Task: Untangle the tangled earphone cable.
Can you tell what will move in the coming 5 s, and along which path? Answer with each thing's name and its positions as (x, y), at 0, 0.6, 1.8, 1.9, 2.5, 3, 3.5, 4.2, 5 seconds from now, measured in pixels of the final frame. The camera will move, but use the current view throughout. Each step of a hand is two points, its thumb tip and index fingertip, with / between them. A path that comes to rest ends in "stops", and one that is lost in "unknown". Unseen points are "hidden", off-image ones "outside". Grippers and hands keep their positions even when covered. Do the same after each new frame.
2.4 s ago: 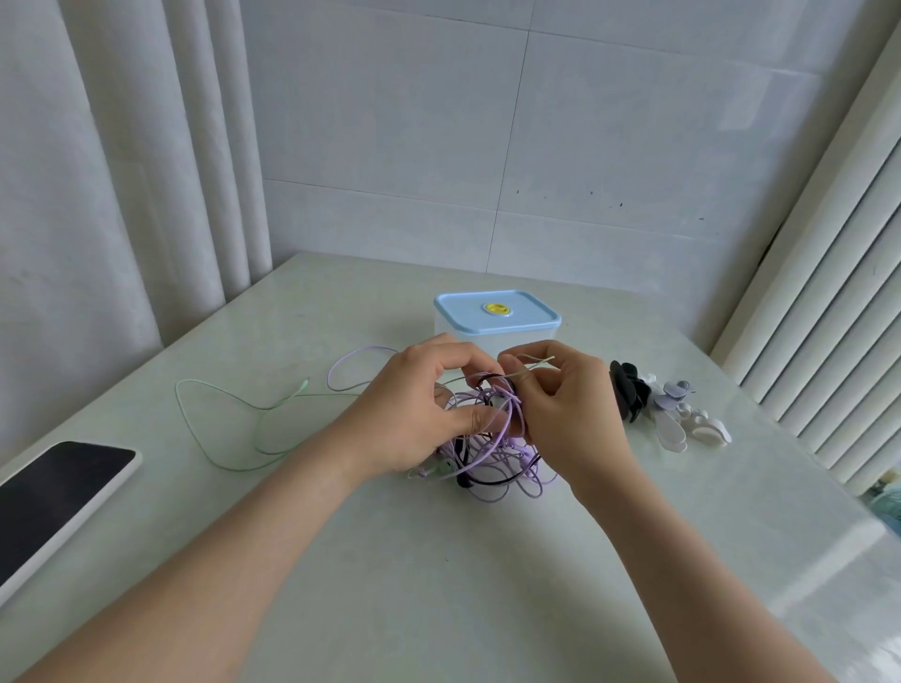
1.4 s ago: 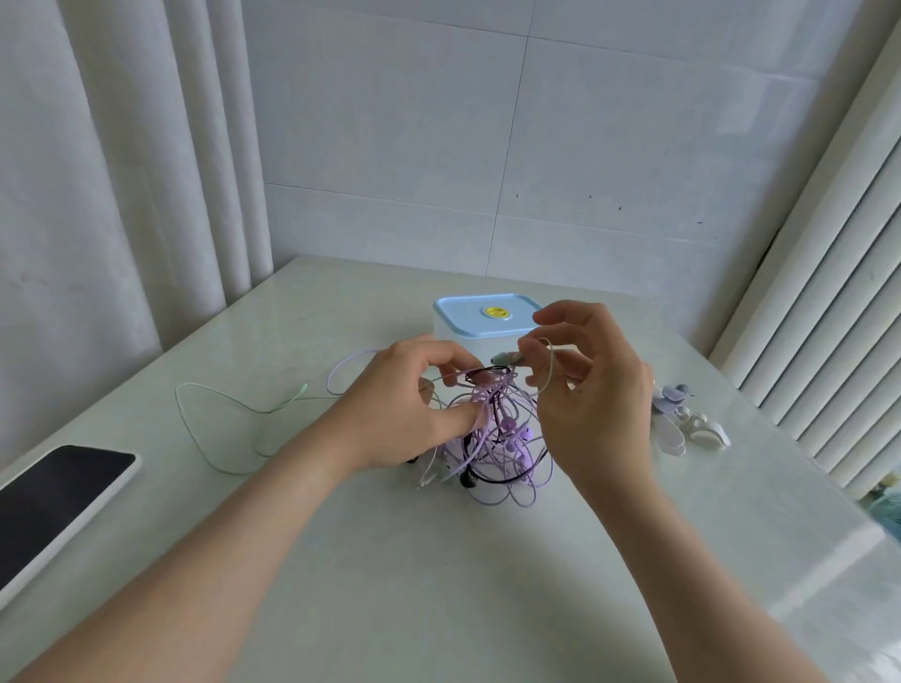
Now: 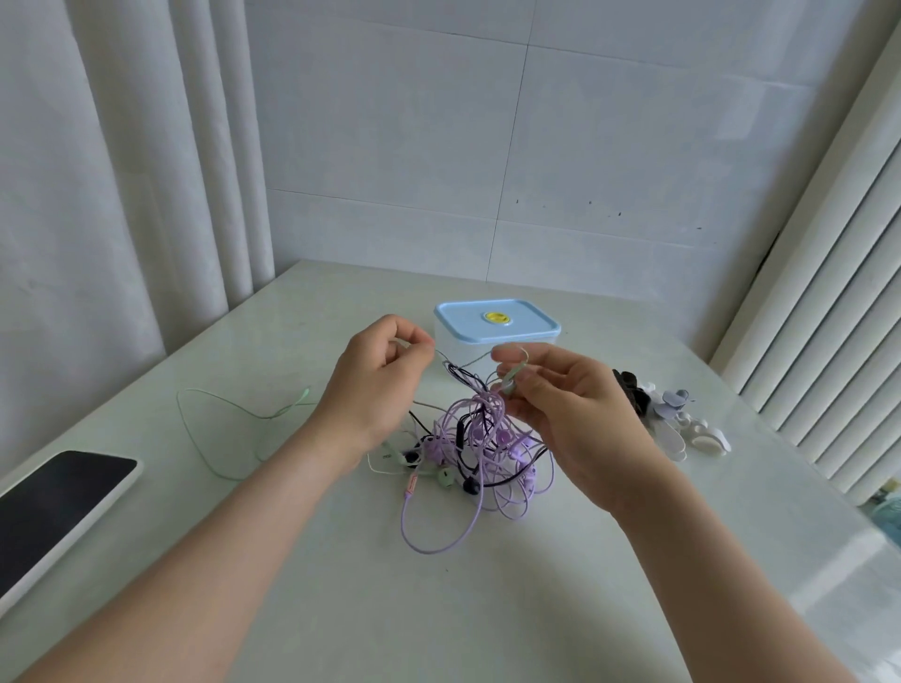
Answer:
green earphones with cable: (420, 423) (421, 422) (422, 424) (421, 424) (420, 422) (389, 437) (390, 444) (385, 439) (406, 419)
tangled purple and black earphones: (483, 448) (487, 444) (486, 445) (485, 446) (465, 445) (481, 446) (481, 448) (577, 426) (627, 423)
left hand: (427, 343)/(430, 350) (444, 357)/(448, 369) (444, 349)/(446, 363) (444, 344)/(444, 358) (439, 304)/(428, 317) (390, 303)/(387, 318) (412, 301)/(402, 328) (369, 277)/(368, 305) (393, 332)/(407, 343)
right hand: (518, 375)/(496, 362) (513, 369)/(513, 354) (538, 344)/(527, 352) (540, 353)/(533, 357) (465, 396)/(474, 373) (501, 394)/(486, 373) (516, 398)/(481, 403) (590, 425)/(585, 391) (546, 335)/(517, 369)

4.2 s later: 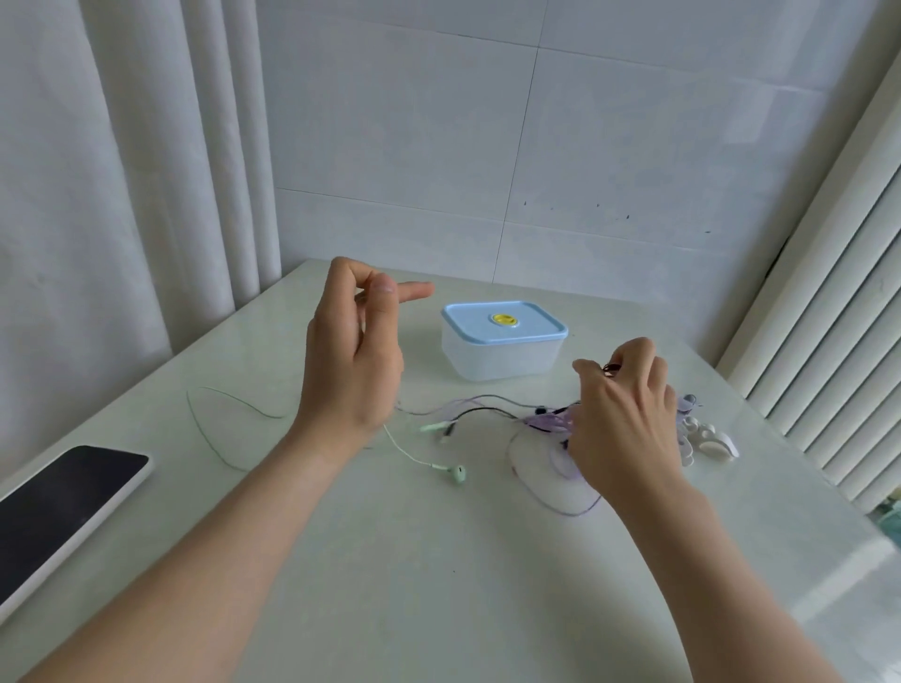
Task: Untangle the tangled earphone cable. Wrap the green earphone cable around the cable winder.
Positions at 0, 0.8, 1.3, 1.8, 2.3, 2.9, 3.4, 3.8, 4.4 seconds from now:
green earphones with cable: (394, 439) (414, 420) (429, 436) (424, 493) (416, 500) (455, 505) (466, 508) (437, 487) (462, 510)
tangled purple and black earphones: (584, 430) (637, 428) stops
grey cable winder: (686, 406) (686, 406) (686, 406) (686, 406) (686, 406) hidden hidden hidden (664, 391)
left hand: (380, 278)/(379, 306) (403, 333)/(418, 345) (415, 362)/(439, 374) (432, 383)/(439, 399) (316, 402)/(329, 398) (488, 382)/(495, 382) (570, 409)/(611, 398) (579, 421)/(583, 411) (556, 407)/(561, 373)
right hand: (596, 428)/(592, 394) (555, 338)/(525, 372) (512, 395)/(468, 454) (462, 489)/(472, 505) (482, 443)/(451, 447) (649, 359)/(633, 339) (613, 391)/(610, 409) (674, 408)/(669, 374) (666, 414)/(670, 397)

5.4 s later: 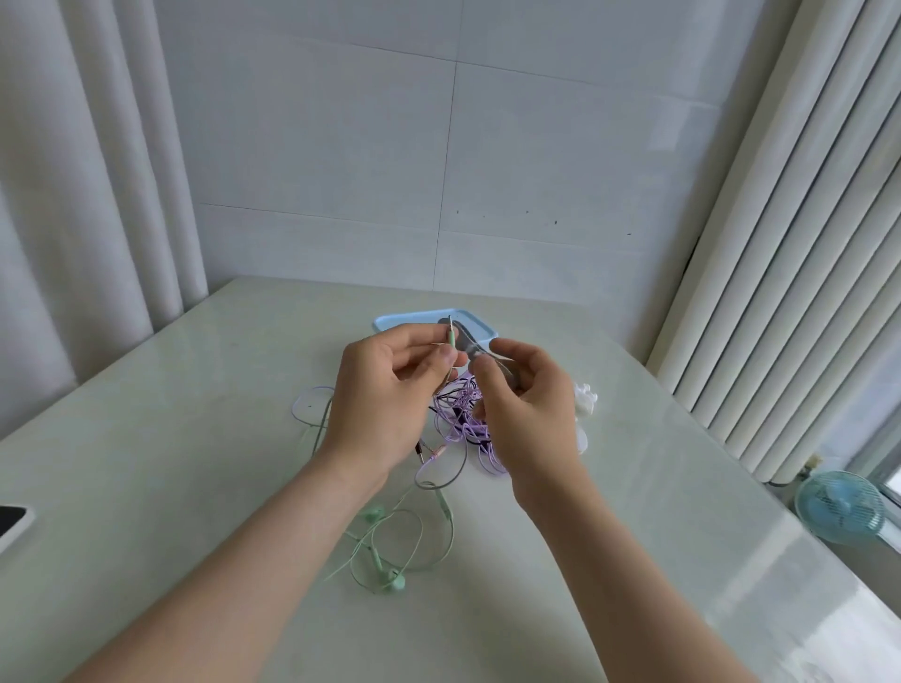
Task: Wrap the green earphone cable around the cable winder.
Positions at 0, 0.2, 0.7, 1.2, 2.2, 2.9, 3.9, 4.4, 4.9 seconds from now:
grey cable winder: (473, 346) (475, 362) (455, 355) (450, 364) (440, 364) (445, 363) (429, 360) (455, 380) (465, 417)
left hand: (444, 350)/(448, 332) (458, 351)/(464, 339) (447, 343)/(443, 327) (453, 368)/(437, 343) (440, 352)/(448, 377) (439, 358)/(459, 364) (429, 352)/(425, 358) (464, 390)/(454, 380) (463, 426)/(482, 406)
right hand: (485, 357)/(491, 345) (467, 358)/(471, 345) (448, 366)/(458, 348) (448, 378)/(463, 346) (450, 377)/(471, 322) (472, 350)/(476, 367) (445, 408)/(448, 432) (483, 355)/(463, 374) (493, 340)/(515, 395)

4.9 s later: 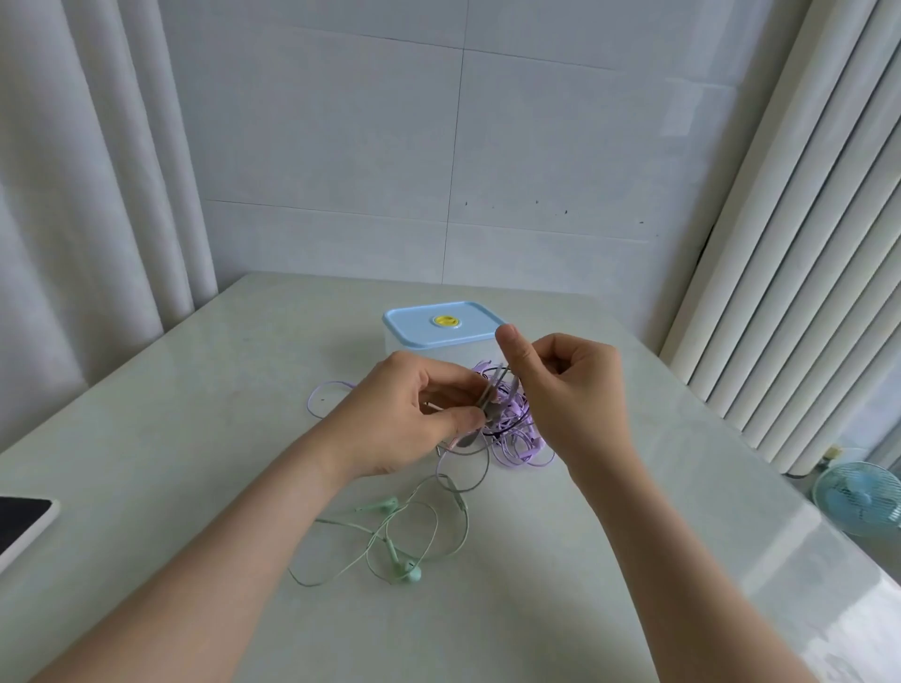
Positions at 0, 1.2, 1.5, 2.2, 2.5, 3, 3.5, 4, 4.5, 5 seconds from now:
green earphones with cable: (401, 515) (399, 514) (399, 521) (403, 521) (402, 522) (395, 522) (394, 522) (400, 520) (422, 515) (424, 515)
grey cable winder: (479, 408) (477, 385) (501, 396) (453, 366) (465, 380) (494, 384) (448, 342) (478, 386) (460, 346) (454, 361)
left hand: (476, 417)/(495, 398) (473, 396)/(472, 378) (484, 408)/(491, 385) (451, 362)/(456, 366) (454, 383)/(464, 376) (473, 398)/(488, 380) (449, 349)/(440, 341) (470, 408)/(468, 389) (463, 352)/(457, 337) (457, 366)/(444, 363)
right hand: (506, 331)/(528, 386) (524, 327)/(509, 358) (529, 352)/(520, 379) (470, 426)/(457, 452) (496, 376)/(483, 398) (522, 355)/(516, 383) (458, 402)/(449, 440) (515, 350)/(500, 379) (488, 376)/(481, 403) (491, 342)/(477, 380)

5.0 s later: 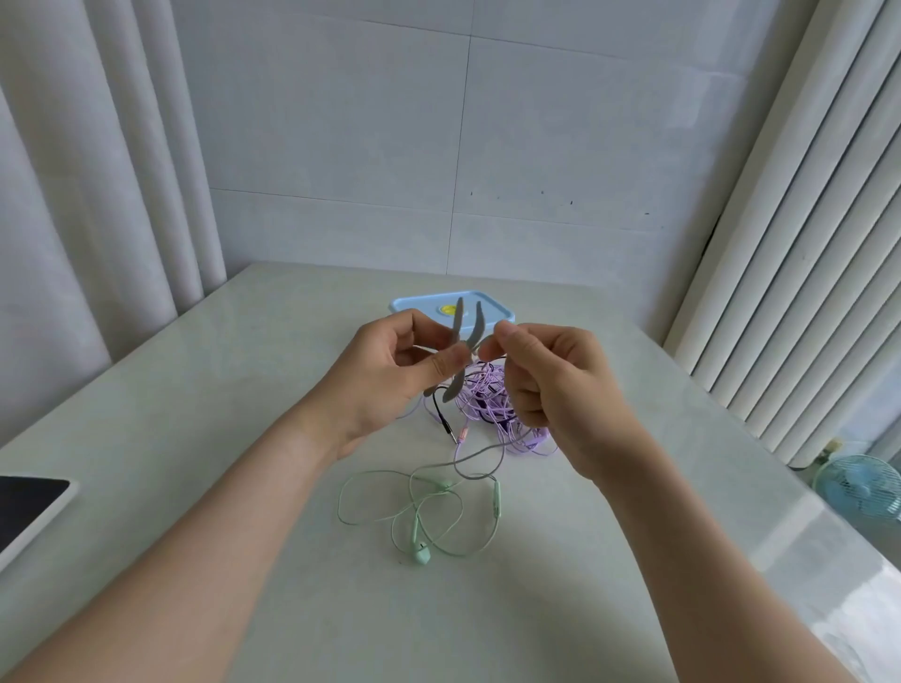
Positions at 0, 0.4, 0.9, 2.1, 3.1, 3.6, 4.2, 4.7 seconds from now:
green earphones with cable: (434, 497) (460, 507) (488, 525) (505, 552) (506, 543) (511, 528) (527, 499) (541, 494)
grey cable winder: (463, 348) (495, 379) (446, 330) (452, 341) (476, 348) (452, 351) (494, 366) (453, 331)
left hand: (466, 352)/(453, 350) (484, 392)/(484, 374) (443, 323)/(439, 331) (453, 338)/(449, 342) (469, 363)/(467, 346) (460, 357)/(438, 353) (489, 391)/(486, 366) (459, 338)/(444, 335)
right hand: (500, 329)/(486, 366) (547, 326)/(540, 351) (463, 393)/(449, 423) (458, 400)/(449, 440) (496, 365)/(495, 405) (483, 363)/(472, 395) (534, 345)/(532, 369) (470, 403)/(456, 435)

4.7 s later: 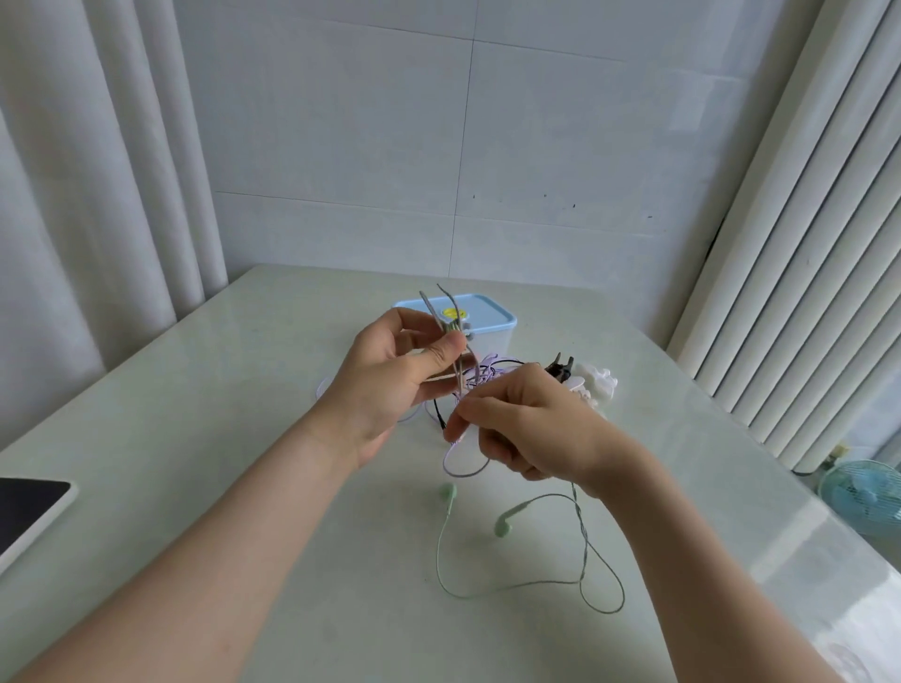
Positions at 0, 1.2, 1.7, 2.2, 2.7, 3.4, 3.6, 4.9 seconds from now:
green earphones with cable: (542, 500) (532, 427) (530, 423) (495, 424) (526, 398) (462, 364) (437, 368) (451, 385)
grey cable winder: (453, 335) (481, 383) (492, 350) (454, 344) (491, 387) (436, 330) (409, 339) (447, 373)
left hand: (460, 342)/(445, 339) (478, 392)/(486, 380) (492, 359)/(491, 345) (462, 343)/(442, 343) (488, 366)/(498, 369) (430, 312)/(442, 323) (404, 320)/(412, 336) (449, 353)/(442, 353)
right hand: (471, 407)/(456, 439) (516, 348)/(511, 357) (518, 340)/(508, 368) (472, 385)/(460, 414) (532, 317)/(539, 364) (479, 370)/(498, 429) (473, 408)/(488, 444) (467, 408)/(462, 438)

